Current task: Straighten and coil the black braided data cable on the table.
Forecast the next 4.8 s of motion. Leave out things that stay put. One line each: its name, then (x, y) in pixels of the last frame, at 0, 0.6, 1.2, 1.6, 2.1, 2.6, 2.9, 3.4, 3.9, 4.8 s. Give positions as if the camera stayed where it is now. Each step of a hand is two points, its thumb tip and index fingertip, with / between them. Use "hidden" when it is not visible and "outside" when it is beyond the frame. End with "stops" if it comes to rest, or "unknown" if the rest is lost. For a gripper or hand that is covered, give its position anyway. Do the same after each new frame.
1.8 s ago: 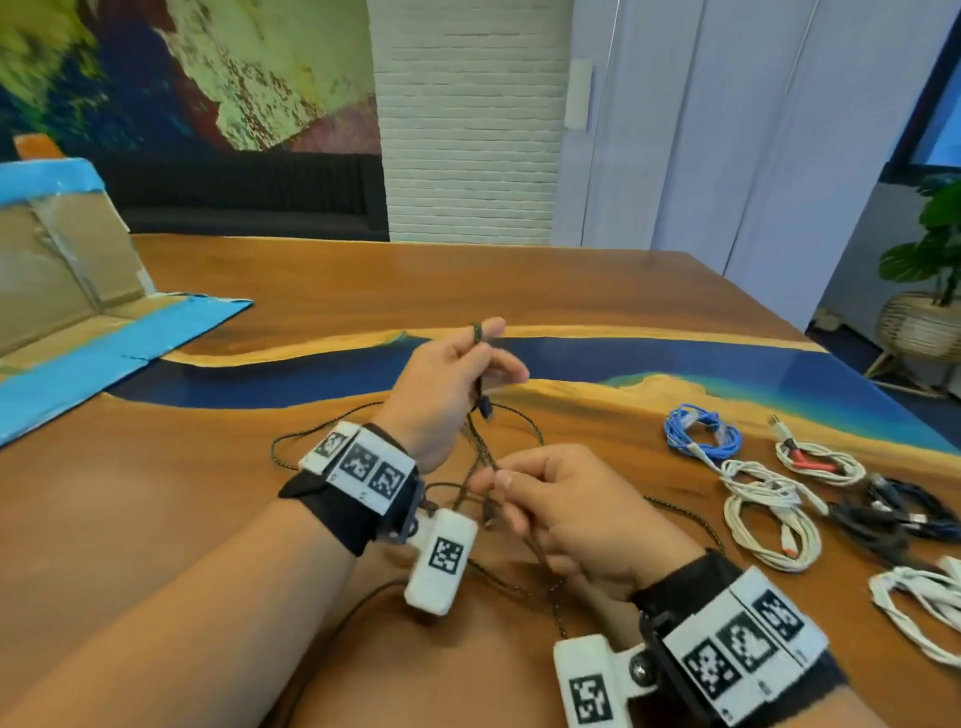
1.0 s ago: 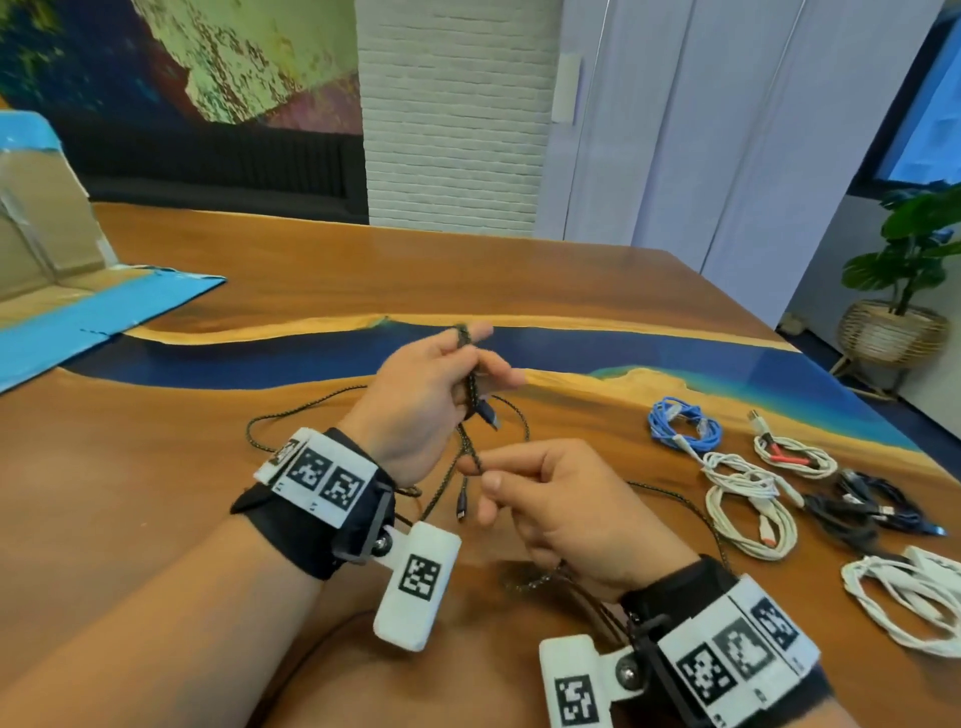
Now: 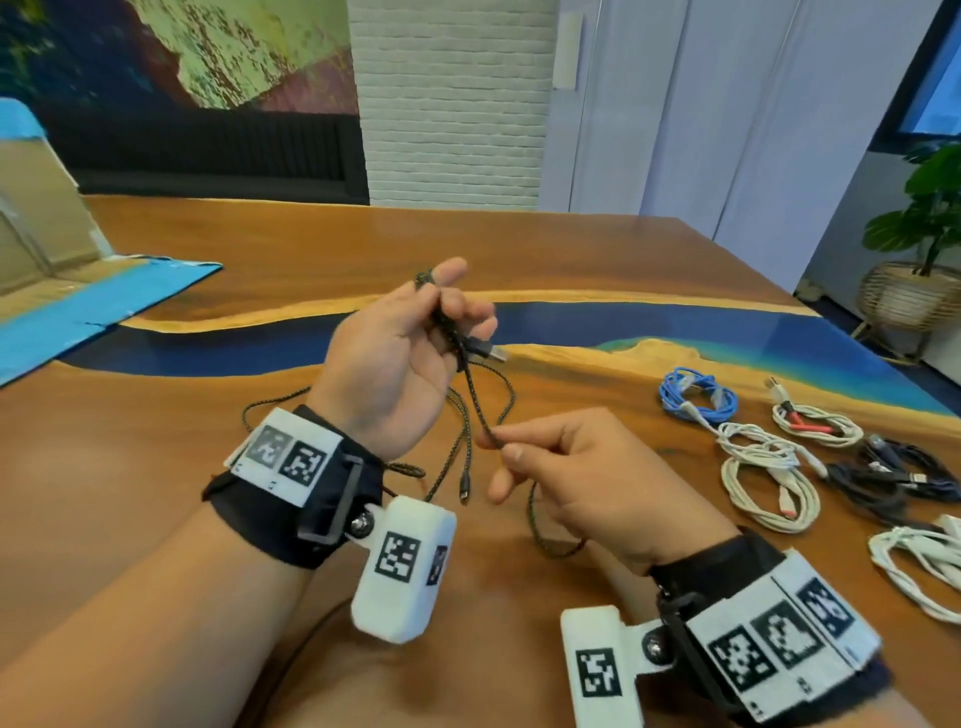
black braided data cable: (456, 348) (540, 407) (484, 331) (480, 346) (563, 415) (461, 340) (453, 345) (481, 402) (531, 365) (487, 358)
left hand: (429, 287)/(466, 269) (536, 368)/(515, 417) (445, 288)/(471, 296) (453, 288)/(503, 271) (560, 376)/(570, 454) (410, 279)/(465, 259) (401, 293)/(449, 278) (495, 363)/(515, 372) (513, 351)/(533, 395) (438, 291)/(502, 283)
right hand: (514, 445)/(492, 465) (585, 374)/(585, 376) (662, 340)/(640, 311) (517, 450)/(498, 448) (631, 356)/(611, 336) (612, 356)/(586, 361) (638, 347)/(615, 323) (528, 381)/(516, 431) (624, 359)/(583, 331) (542, 418)/(507, 425)

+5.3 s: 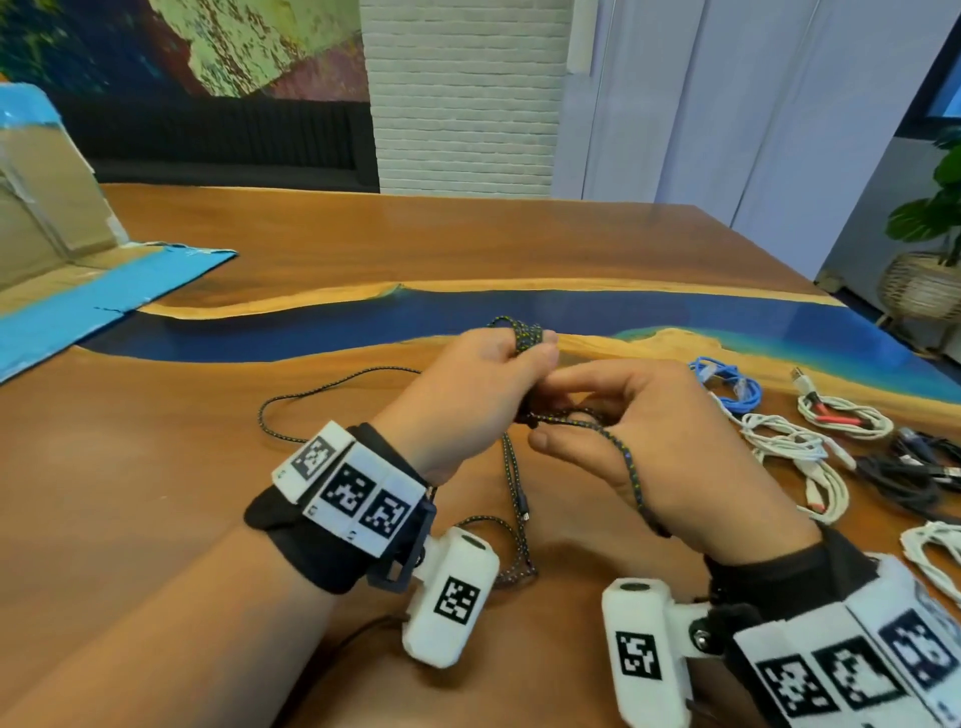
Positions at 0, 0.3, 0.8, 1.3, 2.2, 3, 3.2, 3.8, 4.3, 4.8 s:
black braided data cable: (526, 339) (511, 343) (480, 325) (506, 349) (504, 335) (502, 327) (500, 362) (505, 349) (429, 292) (443, 299)
left hand: (561, 338)/(547, 377) (575, 359)/(574, 356) (527, 348)/(522, 336) (546, 363)/(519, 406) (535, 332)/(528, 374) (474, 281)/(516, 278) (510, 321)/(540, 335) (516, 313)/(507, 351) (415, 248)/(424, 280) (476, 292)/(471, 332)
right hand: (531, 434)/(521, 386) (597, 383)/(595, 364) (615, 394)/(605, 318) (726, 295)/(663, 344) (553, 363)/(556, 294) (497, 409)/(494, 463) (532, 393)/(526, 425) (579, 446)/(557, 413) (625, 374)/(596, 371) (585, 357)/(574, 311)

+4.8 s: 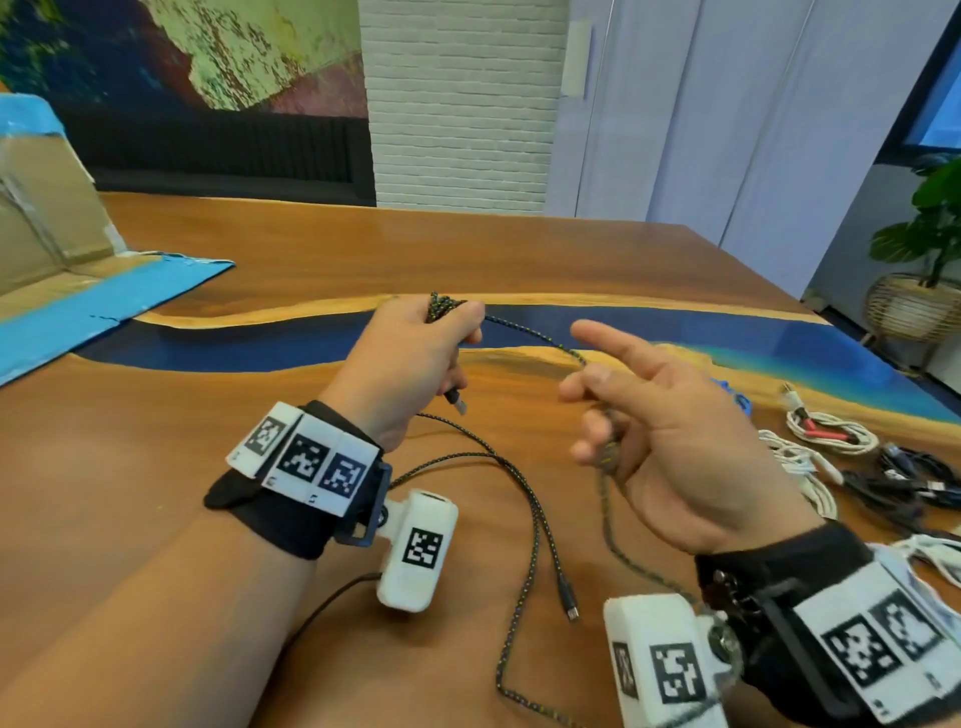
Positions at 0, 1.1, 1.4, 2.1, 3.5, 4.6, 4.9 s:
black braided data cable: (444, 312) (526, 391) (515, 328) (524, 366) (482, 334) (452, 345) (522, 396)
left hand: (477, 306)/(472, 345) (566, 393)/(542, 453) (485, 278)/(551, 304) (567, 392)/(553, 402) (509, 317)/(537, 320) (463, 317)/(469, 349) (549, 354)/(551, 413)
right hand: (583, 371)/(572, 326) (609, 373)/(597, 384) (600, 374)/(581, 377) (603, 365)/(574, 362) (493, 481)/(453, 472) (573, 407)/(556, 403) (557, 395)/(560, 392)

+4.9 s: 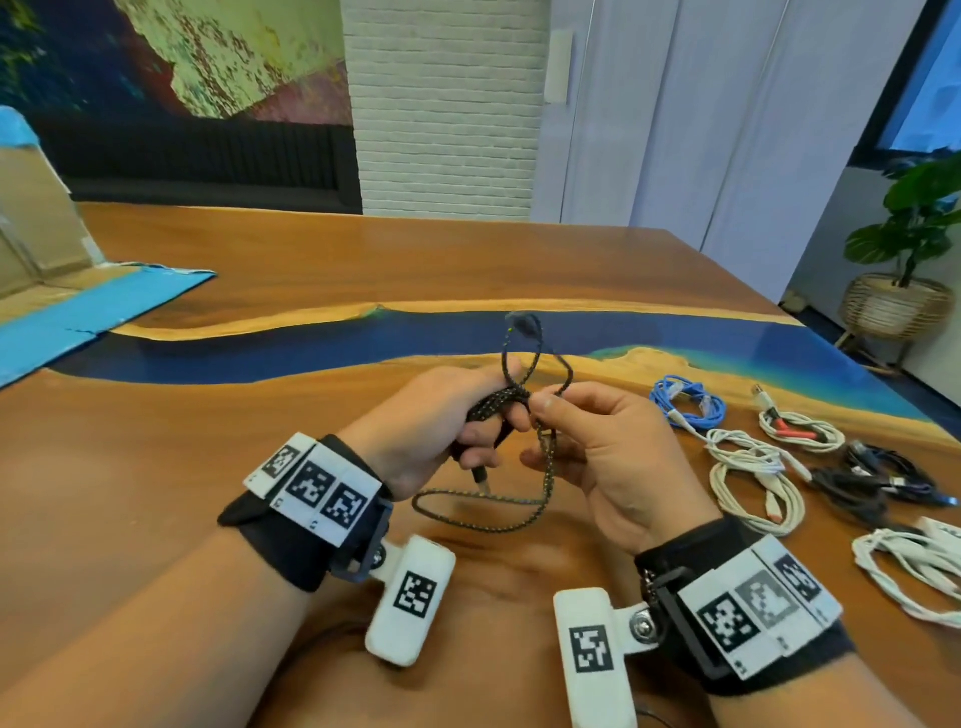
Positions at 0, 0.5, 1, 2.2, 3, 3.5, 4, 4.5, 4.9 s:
black braided data cable: (495, 404) (467, 352) (401, 342) (401, 358) (364, 353) (393, 362) (389, 360) (365, 351) (388, 356)
left hand: (521, 361)/(524, 419) (503, 354)/(488, 385) (425, 319)/(435, 345) (395, 325)/(417, 335) (357, 325)/(370, 327) (388, 335)/(403, 345) (402, 329)/(408, 342) (360, 309)/(372, 326) (374, 308)/(387, 323)
right hand: (529, 402)/(532, 399) (493, 440)/(477, 445) (585, 380)/(551, 368) (701, 302)/(596, 361) (670, 324)/(658, 349) (735, 332)/(735, 290) (740, 322)/(721, 339) (785, 371)/(799, 337) (611, 398)/(580, 376)

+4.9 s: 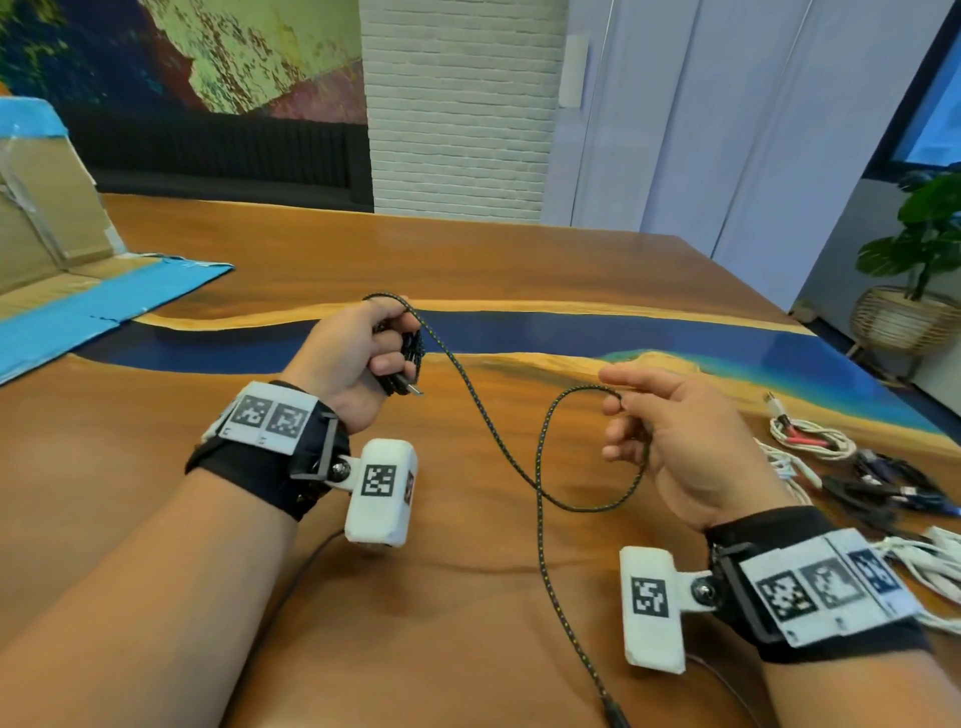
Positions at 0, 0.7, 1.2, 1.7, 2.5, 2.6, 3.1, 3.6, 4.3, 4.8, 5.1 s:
black braided data cable: (410, 351) (468, 389) (482, 343) (508, 368) (536, 411) (534, 412) (516, 393) (538, 398) (538, 406) (544, 416) (505, 395)
left hand: (397, 304)/(409, 319) (496, 356)/(518, 376) (484, 309)/(500, 305) (488, 299)/(475, 350) (534, 339)/(516, 392) (539, 342)/(518, 394) (503, 319)/(501, 366) (520, 328)/(521, 372) (534, 336)/(529, 390) (537, 347)/(540, 391) (498, 336)/(486, 373)
right hand: (627, 399)/(597, 376) (560, 369)/(541, 370) (502, 462)/(475, 468) (617, 377)/(598, 381) (517, 417)/(517, 392) (524, 413)/(523, 399) (599, 368)/(590, 353) (569, 376)/(536, 369) (528, 412)/(541, 333) (550, 351)/(568, 333) (647, 322)/(604, 318)

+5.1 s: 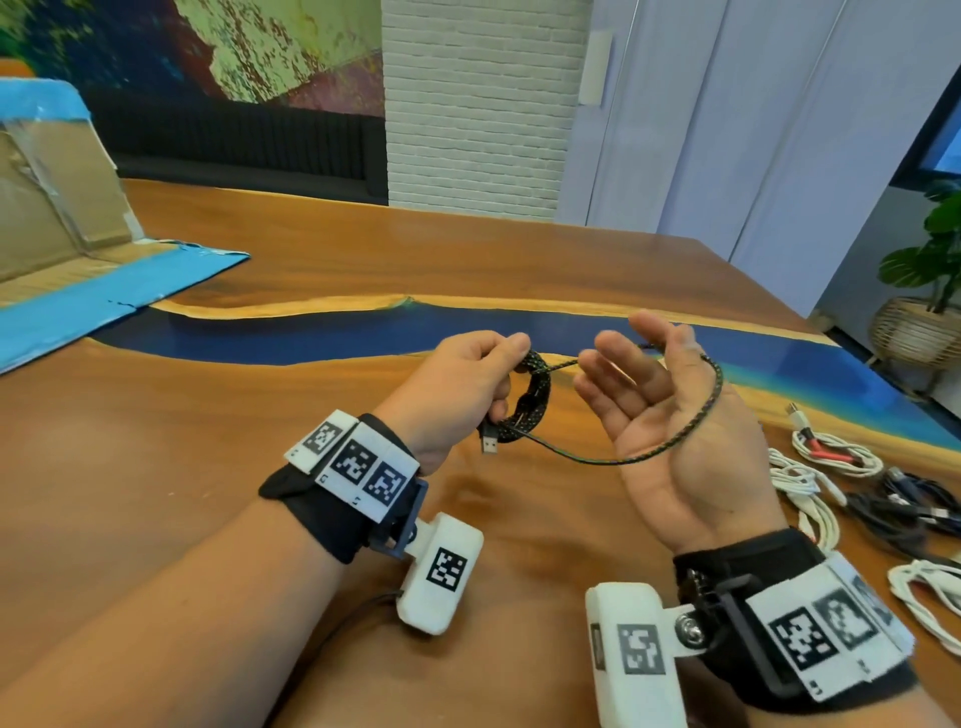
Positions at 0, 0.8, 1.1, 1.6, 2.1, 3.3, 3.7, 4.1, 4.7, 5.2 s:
black braided data cable: (526, 398) (498, 384) (497, 389) (501, 387) (509, 377) (569, 401) (546, 363) (548, 367) (545, 365) (501, 328)
left hand: (520, 336)/(507, 374) (496, 320)/(480, 349) (494, 324)/(482, 353) (499, 320)/(487, 352) (502, 312)/(499, 346) (569, 346)/(554, 386) (541, 324)/(543, 337) (551, 343)/(550, 353) (537, 339)/(548, 341) (484, 295)/(489, 321)
right hand: (679, 328)/(633, 322) (683, 369)/(664, 351) (634, 406)/(635, 337) (548, 468)/(541, 429) (610, 379)/(601, 377) (553, 423)/(534, 397) (592, 409)/(598, 389) (539, 406)/(528, 421) (619, 358)/(630, 414) (593, 408)/(570, 401)

